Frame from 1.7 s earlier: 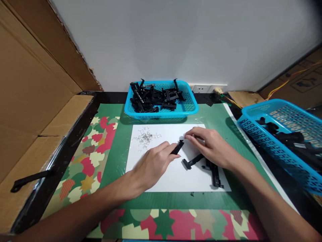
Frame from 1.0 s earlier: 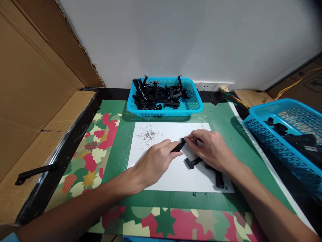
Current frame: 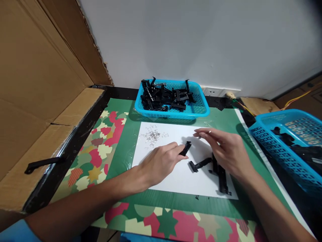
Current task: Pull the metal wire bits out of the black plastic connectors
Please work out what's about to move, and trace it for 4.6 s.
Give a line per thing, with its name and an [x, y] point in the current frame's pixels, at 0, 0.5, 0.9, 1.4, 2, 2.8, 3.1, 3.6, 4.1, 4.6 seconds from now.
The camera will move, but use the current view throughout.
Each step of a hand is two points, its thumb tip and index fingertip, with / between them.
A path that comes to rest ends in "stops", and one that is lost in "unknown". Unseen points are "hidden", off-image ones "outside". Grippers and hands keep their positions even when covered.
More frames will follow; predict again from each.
black plastic connector: [185, 149] [185, 149] [185, 149] [182, 147] [184, 140] [201, 168] stops
black plastic connector: hidden hidden hidden hidden hidden hidden [182, 104] [180, 107] [160, 134] [156, 126]
thin metal pick tool: hidden [196, 138] [198, 138] [208, 131] hidden hidden hidden hidden hidden hidden
left hand: [186, 156]/[185, 154] [185, 157]/[185, 154] [184, 156]/[185, 155] [185, 152]/[187, 147] [181, 146]/[187, 138] [170, 136]/[171, 128] [166, 133]/[169, 132] [164, 126]/[162, 113] [166, 133]/[165, 137] [157, 126]/[160, 126]
right hand: [201, 134]/[194, 134] [199, 128]/[195, 135] [197, 131]/[193, 138] [210, 125]/[201, 129] [204, 130]/[198, 131] [202, 138]/[197, 142] [186, 107]/[185, 106] [187, 108]/[188, 110] [176, 131]/[172, 131] [168, 135]/[169, 136]

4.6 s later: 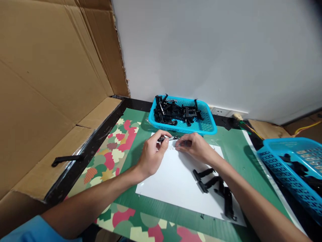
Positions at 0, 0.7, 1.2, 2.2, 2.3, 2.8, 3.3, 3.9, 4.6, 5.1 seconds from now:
black plastic connector: [168, 138] [177, 163] [177, 166] [179, 160] [180, 158] [182, 160] [182, 163] stops
left hand: [168, 139]/[170, 139] [184, 154]/[178, 166] [185, 157]/[177, 168] [185, 158]/[181, 162] [186, 159]/[183, 160] [185, 167]/[189, 158] [185, 169]/[187, 161] [185, 168]/[186, 163] stops
right hand: [177, 148]/[177, 149] [192, 170]/[193, 174] [194, 173]/[189, 181] [190, 167]/[187, 164] [192, 164]/[189, 163] [194, 159]/[191, 157] [192, 158]/[189, 159] [192, 160]/[192, 166] [194, 162]/[194, 167] [191, 162]/[192, 167]

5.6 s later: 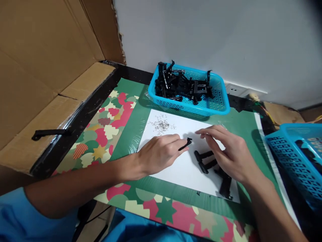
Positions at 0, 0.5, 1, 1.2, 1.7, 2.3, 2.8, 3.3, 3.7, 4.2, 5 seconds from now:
black plastic connector: [185, 145] [187, 146] [187, 146] [187, 147] [185, 146] [193, 140] [205, 149] [209, 151] stops
black plastic connector: hidden hidden hidden hidden hidden hidden hidden hidden [182, 94] [193, 122] [184, 152]
thin metal pick tool: hidden [208, 133] [204, 135] [204, 134] [202, 136] hidden hidden hidden hidden hidden hidden
left hand: [187, 150]/[187, 146] [188, 152]/[187, 147] [187, 152]/[188, 147] [187, 152]/[188, 147] [187, 151]/[189, 146] [189, 145]/[197, 135] [186, 145]/[191, 147] [186, 157]/[189, 156] [186, 153]/[187, 154] [180, 126]/[188, 132] [192, 152]/[198, 148]
right hand: [207, 138]/[197, 135] [204, 129]/[197, 134] [198, 131]/[192, 137] [197, 131]/[192, 137] [196, 132]/[189, 137] [198, 141]/[193, 135] [213, 145]/[209, 150] [188, 96]/[184, 95] [181, 100]/[179, 98] [199, 119]/[196, 123] [178, 126]/[177, 125]

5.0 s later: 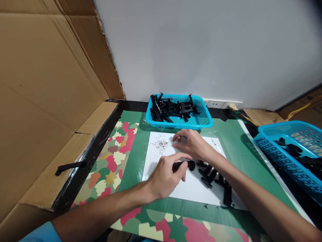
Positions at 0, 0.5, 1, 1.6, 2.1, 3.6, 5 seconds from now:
black plastic connector: [183, 165] [181, 156] [180, 152] [176, 151] [175, 151] [184, 157] [183, 157]
left hand: [188, 164]/[194, 160] [187, 157]/[190, 154] [186, 152]/[184, 157] [186, 152]/[184, 148] [185, 153]/[184, 156] [186, 152]/[186, 149] [187, 152]/[193, 158]
right hand: [176, 143]/[174, 143] [188, 145]/[188, 147] [196, 152]/[197, 152] [190, 154]/[191, 155] [197, 154]/[197, 154] [190, 149]/[189, 151] [193, 153]/[194, 157]

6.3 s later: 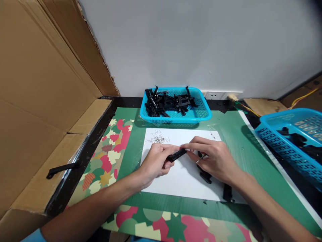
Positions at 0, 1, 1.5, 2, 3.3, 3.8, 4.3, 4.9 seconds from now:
black plastic connector: [177, 155] [183, 153] [183, 155] [184, 154] [181, 153] [188, 164] [193, 170] [191, 168]
thin metal pick tool: hidden hidden [219, 126] [195, 138] [207, 131] [209, 125] hidden hidden
left hand: [179, 145]/[184, 151] [183, 160]/[185, 153] [184, 163]/[185, 155] [183, 163]/[185, 155] [183, 157]/[187, 149] [192, 174]/[194, 160] [193, 178]/[200, 167] [173, 141]/[179, 139]
right hand: [191, 149]/[181, 147] [207, 135]/[198, 136] [218, 127]/[215, 127] [189, 137]/[188, 142] [200, 130]/[195, 133] [204, 126]/[200, 128] unknown

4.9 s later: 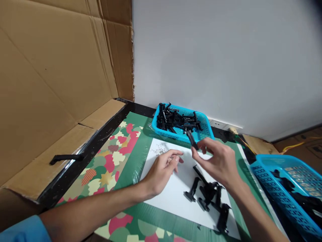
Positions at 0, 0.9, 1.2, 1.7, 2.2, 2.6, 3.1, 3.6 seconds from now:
black plastic connector: [192, 141] [175, 153] [161, 142] [162, 145] [164, 148] [173, 150] [180, 162] [180, 165]
left hand: [181, 157]/[185, 156] [179, 155]/[175, 159] [166, 139]/[162, 148] [170, 143]/[164, 147] [173, 146]/[167, 149] [178, 150]/[178, 149] [183, 155]/[177, 163] [183, 157]/[183, 168]
right hand: [194, 147]/[201, 152] [190, 163]/[186, 162] [182, 158]/[179, 156] [177, 155]/[175, 156] [176, 155]/[175, 156] [183, 151]/[185, 154] [195, 169]/[197, 170] [194, 169]/[193, 171]

